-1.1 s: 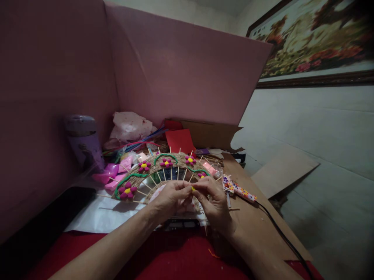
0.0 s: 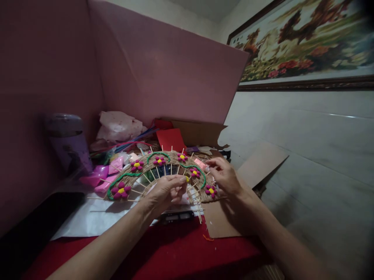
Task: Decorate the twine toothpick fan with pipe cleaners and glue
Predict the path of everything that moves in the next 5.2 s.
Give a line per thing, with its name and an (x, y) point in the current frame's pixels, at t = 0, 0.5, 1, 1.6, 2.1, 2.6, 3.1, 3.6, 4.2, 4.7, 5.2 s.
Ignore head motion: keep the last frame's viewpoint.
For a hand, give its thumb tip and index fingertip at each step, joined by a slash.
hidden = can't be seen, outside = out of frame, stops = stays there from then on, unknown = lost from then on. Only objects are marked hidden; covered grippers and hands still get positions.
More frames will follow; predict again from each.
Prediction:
floral patterned glue gun: (224, 180) (222, 179) (241, 166) (212, 187) stops
right hand: (210, 169)/(205, 165) (227, 185)/(222, 178) (238, 174)/(238, 176) (211, 196)/(211, 220) (209, 199)/(213, 218) (209, 199)/(214, 215) (209, 199)/(213, 214) (210, 200)/(215, 217) (209, 198)/(213, 215) (208, 199)/(210, 213) (207, 197)/(208, 213)

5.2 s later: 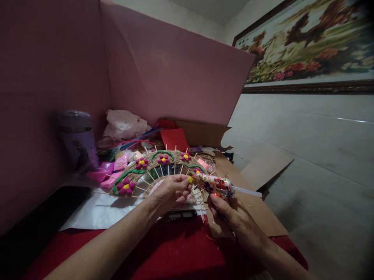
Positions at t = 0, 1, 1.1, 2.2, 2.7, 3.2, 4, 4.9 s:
floral patterned glue gun: (215, 186) (215, 187) (215, 187) (216, 191) (212, 196) (215, 194) (239, 175) (227, 179)
right hand: (212, 195)/(212, 211) (211, 198)/(211, 213) (211, 198)/(211, 213) (211, 203)/(216, 221) (209, 219)/(204, 212) (210, 218)/(206, 209) (235, 180)/(236, 178) (228, 181)/(224, 175)

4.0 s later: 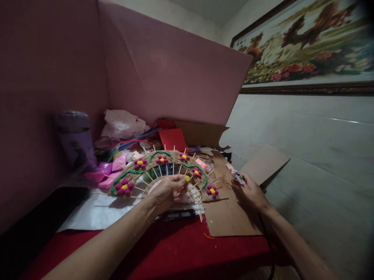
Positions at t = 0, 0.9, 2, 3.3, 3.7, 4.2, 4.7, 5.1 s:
small yellow ball: (188, 179) (188, 179) (113, 152) (130, 151) stops
floral patterned glue gun: (236, 175) (225, 179) (229, 182) stops
left hand: (189, 180)/(187, 184) (190, 180)/(187, 185) (121, 154)/(115, 154) (131, 155)/(130, 154) (130, 155)/(130, 154) (131, 155)/(130, 154) (130, 155)/(132, 154) (128, 154)/(132, 150)
right hand: (233, 179)/(234, 178) (226, 180)/(222, 174) (137, 201)/(141, 194) (134, 209)/(140, 201) stops

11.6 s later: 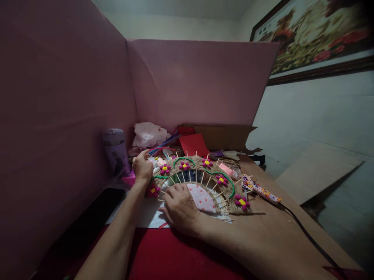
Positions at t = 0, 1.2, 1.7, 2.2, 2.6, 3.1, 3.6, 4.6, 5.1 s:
twine toothpick fan with flowers: (191, 177) (189, 178) (194, 179) (192, 176) (193, 172) (219, 156) (223, 153) stops
light blue bendy straw: hidden hidden hidden hidden hidden (165, 156) (174, 167) (194, 192) (186, 215)
left hand: (149, 160)/(149, 149) (176, 148)/(179, 148) (193, 161)/(194, 163) (186, 168)/(190, 166) (185, 165)/(189, 165) (155, 159)/(156, 153) (172, 160)/(174, 159) (179, 193)/(187, 194) (162, 161)/(160, 159)
right hand: (159, 210)/(166, 201) (199, 181)/(195, 188) (207, 175)/(201, 177) (192, 185)/(191, 180) (190, 184)/(192, 179) (212, 162)/(220, 158) (217, 159)/(223, 157) stops

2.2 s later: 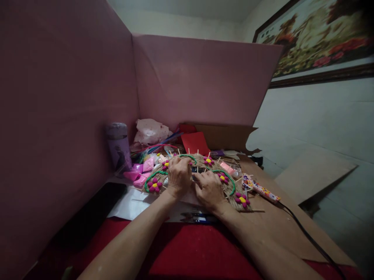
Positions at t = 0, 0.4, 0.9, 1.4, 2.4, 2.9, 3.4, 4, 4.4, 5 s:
twine toothpick fan with flowers: (193, 173) (195, 169) (221, 154) (225, 151) (226, 150) (224, 150) (221, 152) (219, 152) stops
light blue bendy straw: hidden hidden (168, 152) (176, 163) (195, 188) (187, 210) stops
pink straw: hidden hidden hidden hidden hidden hidden hidden (164, 151) (163, 151) (160, 137)
yellow clay packet: hidden hidden (146, 155) (146, 155) (146, 155) (150, 152) (156, 148) (162, 139) stops
left hand: (189, 164)/(192, 163) (188, 161)/(191, 161) (157, 155)/(158, 149) (174, 157)/(175, 156) (181, 189)/(189, 191) (164, 157)/(162, 156) (171, 164)/(175, 161) (151, 158)/(152, 156) (161, 155)/(161, 158) (153, 152)/(154, 152)
right hand: (194, 181)/(193, 177) (192, 180)/(194, 175) (214, 159)/(222, 156) (219, 156)/(225, 154) (220, 156)/(227, 154) (218, 157)/(225, 154) (215, 158)/(223, 156) (215, 159)/(222, 156) stops

